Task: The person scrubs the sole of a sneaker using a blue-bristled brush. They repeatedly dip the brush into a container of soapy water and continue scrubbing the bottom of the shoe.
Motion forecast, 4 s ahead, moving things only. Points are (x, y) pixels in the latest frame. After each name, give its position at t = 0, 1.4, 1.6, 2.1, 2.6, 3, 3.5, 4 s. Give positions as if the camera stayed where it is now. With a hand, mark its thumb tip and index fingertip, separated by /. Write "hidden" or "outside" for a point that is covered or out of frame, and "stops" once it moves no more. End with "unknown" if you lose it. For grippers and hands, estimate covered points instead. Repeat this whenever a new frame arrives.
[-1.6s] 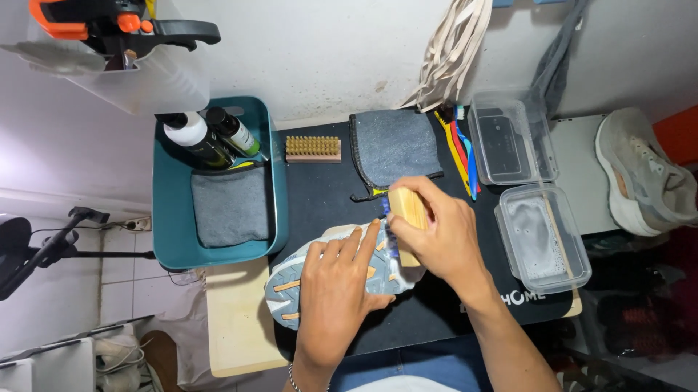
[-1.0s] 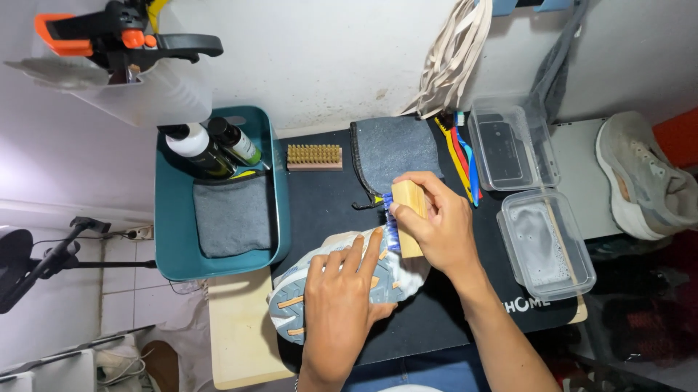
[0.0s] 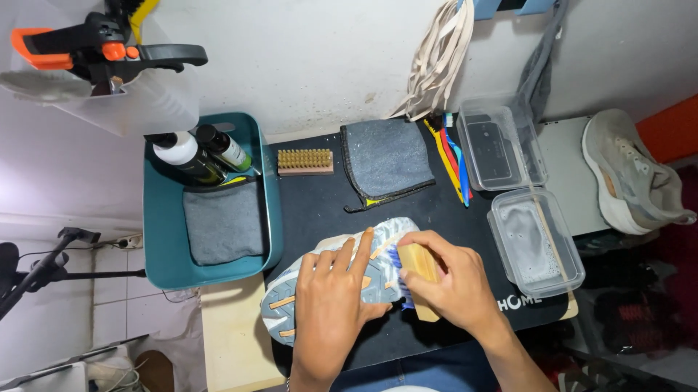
wooden brush with blue bristles: (418, 281) (431, 255) (426, 212) (430, 222) (422, 274) (422, 269) (404, 238) (394, 228)
right hand: (405, 274)/(402, 252) (422, 243)/(418, 225) (418, 200)/(417, 187) (426, 208)/(422, 197) (413, 259)/(417, 242) (414, 255)/(413, 236) (395, 231)/(392, 208) (379, 219)/(382, 201)

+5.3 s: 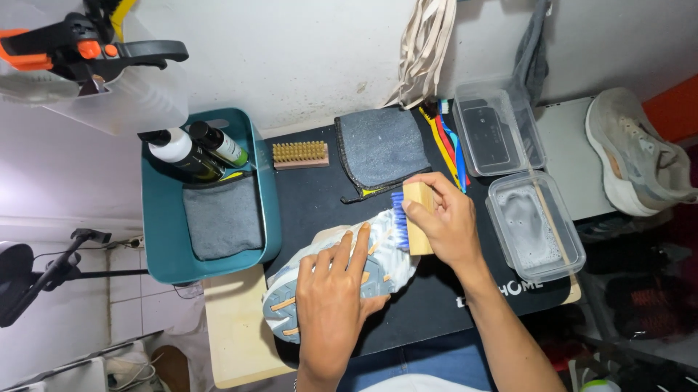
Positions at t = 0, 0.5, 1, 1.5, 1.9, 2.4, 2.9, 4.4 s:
wooden brush with blue bristles: (414, 218) (426, 246) (444, 259) (433, 269) (424, 218) (414, 203) (408, 222) (410, 248)
right hand: (407, 205)/(407, 189) (418, 232)/(416, 217) (438, 242)/(430, 230) (427, 252)/(427, 241) (419, 201)/(426, 193) (405, 186)/(415, 180) (397, 205)/(411, 194) (397, 232)/(406, 218)

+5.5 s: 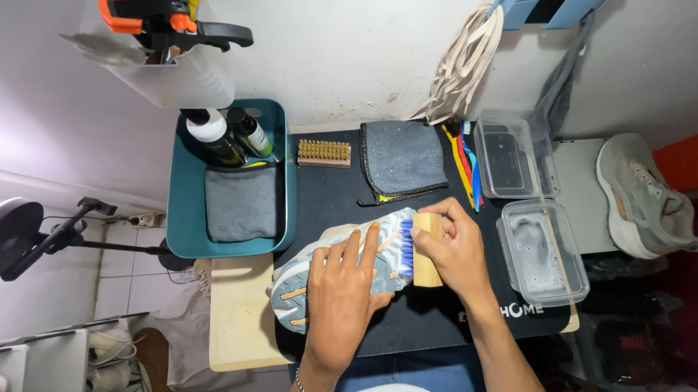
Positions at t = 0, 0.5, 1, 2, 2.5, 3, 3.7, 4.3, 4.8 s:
wooden brush with blue bristles: (423, 249) (437, 216) (439, 220) (433, 268) (430, 256) (422, 236) (423, 269) (416, 242) (417, 213)
right hand: (414, 232)/(422, 223) (433, 196)/(439, 200) (441, 197)/(447, 199) (434, 248)/(435, 241) (427, 236)/(427, 227) (417, 216)/(420, 207) (409, 255)/(408, 241) (401, 247)/(410, 208) (403, 212)/(417, 179)

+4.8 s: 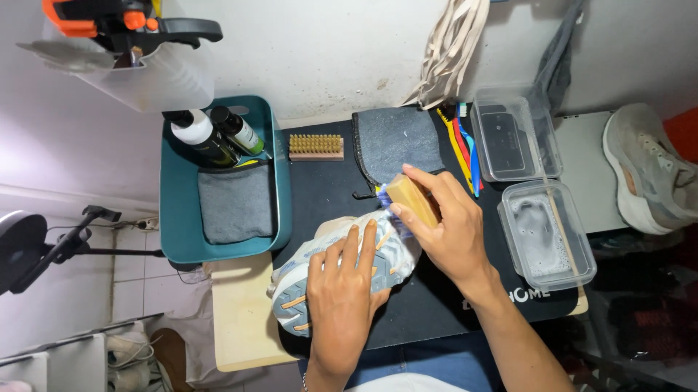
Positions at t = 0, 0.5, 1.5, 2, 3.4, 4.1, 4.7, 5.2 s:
wooden brush with blue bristles: (409, 205) (431, 250) (433, 212) (429, 200) (413, 192) (405, 214) (397, 210) (414, 220)
right hand: (395, 205)/(407, 170) (418, 249)/(430, 213) (426, 202)/(441, 186) (424, 182)/(434, 172) (402, 176)/(408, 162) (392, 199)/(397, 182) (383, 196)/(386, 175) (402, 203)/(404, 184)

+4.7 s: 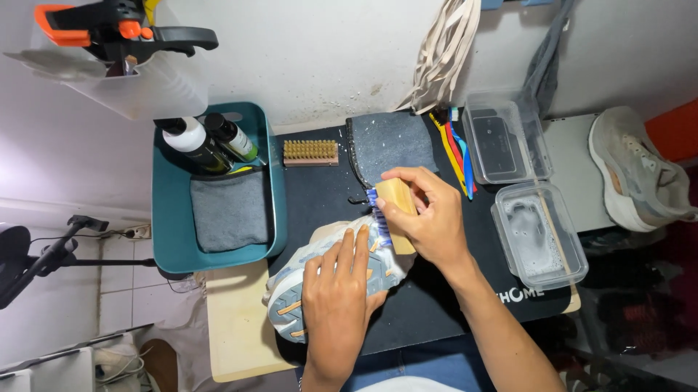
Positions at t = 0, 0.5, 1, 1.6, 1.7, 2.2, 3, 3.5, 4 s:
wooden brush with blue bristles: (395, 216) (411, 225) (416, 271) (408, 278) (404, 260) (401, 275) (399, 239) (407, 275) (399, 273)
right hand: (380, 202)/(383, 181) (399, 208)/(401, 190) (401, 258)/(404, 238) (397, 260)/(400, 241) (393, 242)/(398, 223) (388, 258)/(393, 240) (385, 226)/(399, 199) (393, 265)/(404, 241) (384, 261)/(396, 235)

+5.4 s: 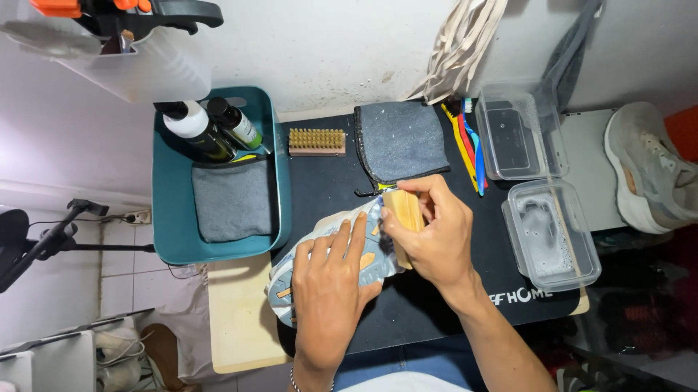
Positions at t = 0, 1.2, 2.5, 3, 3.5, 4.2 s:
wooden brush with blue bristles: (402, 225) (425, 272) (372, 224) (422, 251) (418, 247) (414, 255)
left hand: (375, 287)/(361, 217) (378, 299)/(366, 235) (379, 302)/(362, 269) (381, 300)/(367, 233) (378, 296)/(364, 228) (379, 294)/(363, 226)
right hand: (385, 210)/(401, 193) (406, 264)/(413, 239) (350, 214)/(354, 193) (407, 239)/(416, 215) (407, 231)/(419, 210) (402, 242)/(411, 220)

